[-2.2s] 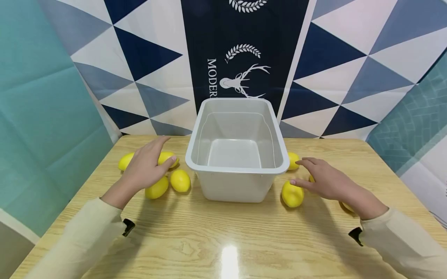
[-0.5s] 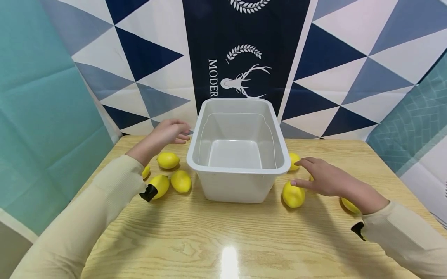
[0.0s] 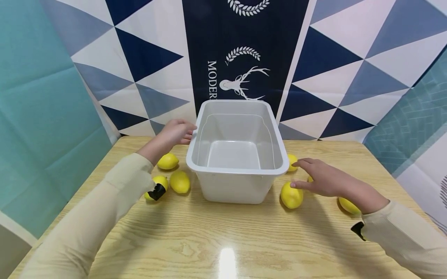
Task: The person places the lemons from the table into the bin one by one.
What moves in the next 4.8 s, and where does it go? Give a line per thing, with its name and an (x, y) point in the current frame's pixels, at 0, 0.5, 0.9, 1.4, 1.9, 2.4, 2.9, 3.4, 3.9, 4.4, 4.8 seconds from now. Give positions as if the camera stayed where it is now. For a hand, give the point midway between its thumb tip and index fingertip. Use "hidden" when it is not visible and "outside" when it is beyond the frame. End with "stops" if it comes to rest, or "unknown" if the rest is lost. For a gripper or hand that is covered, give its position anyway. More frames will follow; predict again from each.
yellow lemon: (292, 196) (292, 196) (292, 196) (292, 196) (292, 196) (290, 194) (289, 195) (290, 196) (293, 191) (296, 185) (298, 178)
right hand: (298, 176) (295, 175) (294, 180) (298, 191) (296, 200) (292, 198) (289, 200) (291, 199) (295, 195) (296, 188) (300, 182)

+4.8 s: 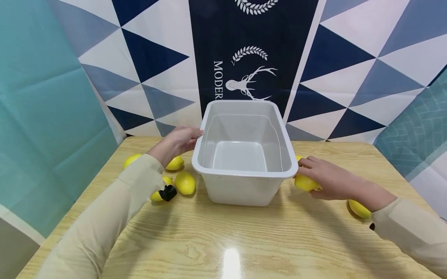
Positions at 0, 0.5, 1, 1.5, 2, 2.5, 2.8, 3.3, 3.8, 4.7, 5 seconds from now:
yellow lemon: (307, 181) (308, 172) (313, 153) (314, 142) (307, 132) (294, 118) (284, 111) (263, 103) (243, 105) (237, 131) (234, 144)
right hand: (308, 185) (308, 175) (316, 160) (317, 150) (311, 139) (299, 125) (289, 118) (268, 109) (250, 111) (241, 135) (241, 132)

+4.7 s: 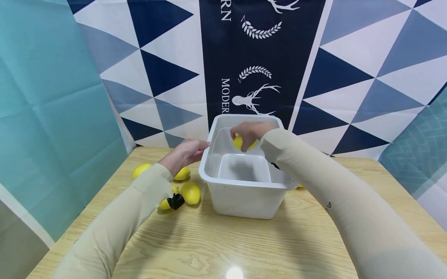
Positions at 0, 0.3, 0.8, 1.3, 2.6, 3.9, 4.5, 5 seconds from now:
yellow lemon: (242, 143) (239, 155) (231, 156) stops
right hand: (246, 146) (246, 143) (261, 136) (280, 134) (323, 154) (350, 182) (370, 201) (369, 215)

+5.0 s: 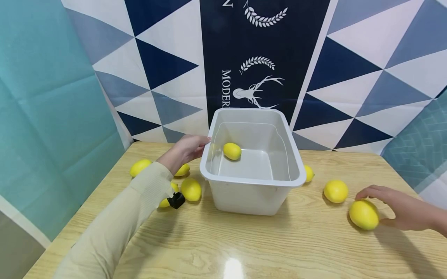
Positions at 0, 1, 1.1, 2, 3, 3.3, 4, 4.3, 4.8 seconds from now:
yellow lemon: (364, 215) (351, 220) (350, 222) (344, 220) (336, 185) (334, 179) (331, 164) (329, 160) (324, 150)
right hand: (375, 212) (353, 223) (352, 225) (347, 224) (337, 192) (335, 186) (334, 175) (333, 169) (328, 160)

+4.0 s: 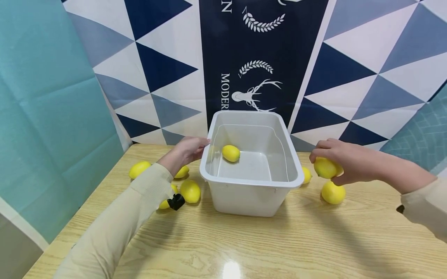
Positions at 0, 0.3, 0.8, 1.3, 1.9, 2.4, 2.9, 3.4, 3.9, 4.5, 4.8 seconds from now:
yellow lemon: (328, 166) (327, 161) (322, 152) (312, 144) (295, 138) (280, 134) (263, 131) (250, 134) (251, 140) (245, 160) (245, 160)
right hand: (331, 176) (330, 171) (325, 161) (315, 152) (299, 145) (284, 140) (268, 137) (255, 138) (253, 144) (265, 133) (279, 132)

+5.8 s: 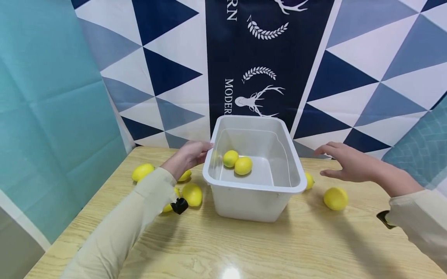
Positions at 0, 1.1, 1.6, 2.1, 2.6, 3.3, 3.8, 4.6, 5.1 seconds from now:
yellow lemon: (336, 198) (336, 198) (337, 197) (336, 197) (338, 197) (337, 192) (341, 186) (342, 169) (338, 159)
right hand: (324, 165) (346, 196) (344, 199) (341, 200) (342, 201) (341, 196) (341, 191) (340, 175) (338, 166)

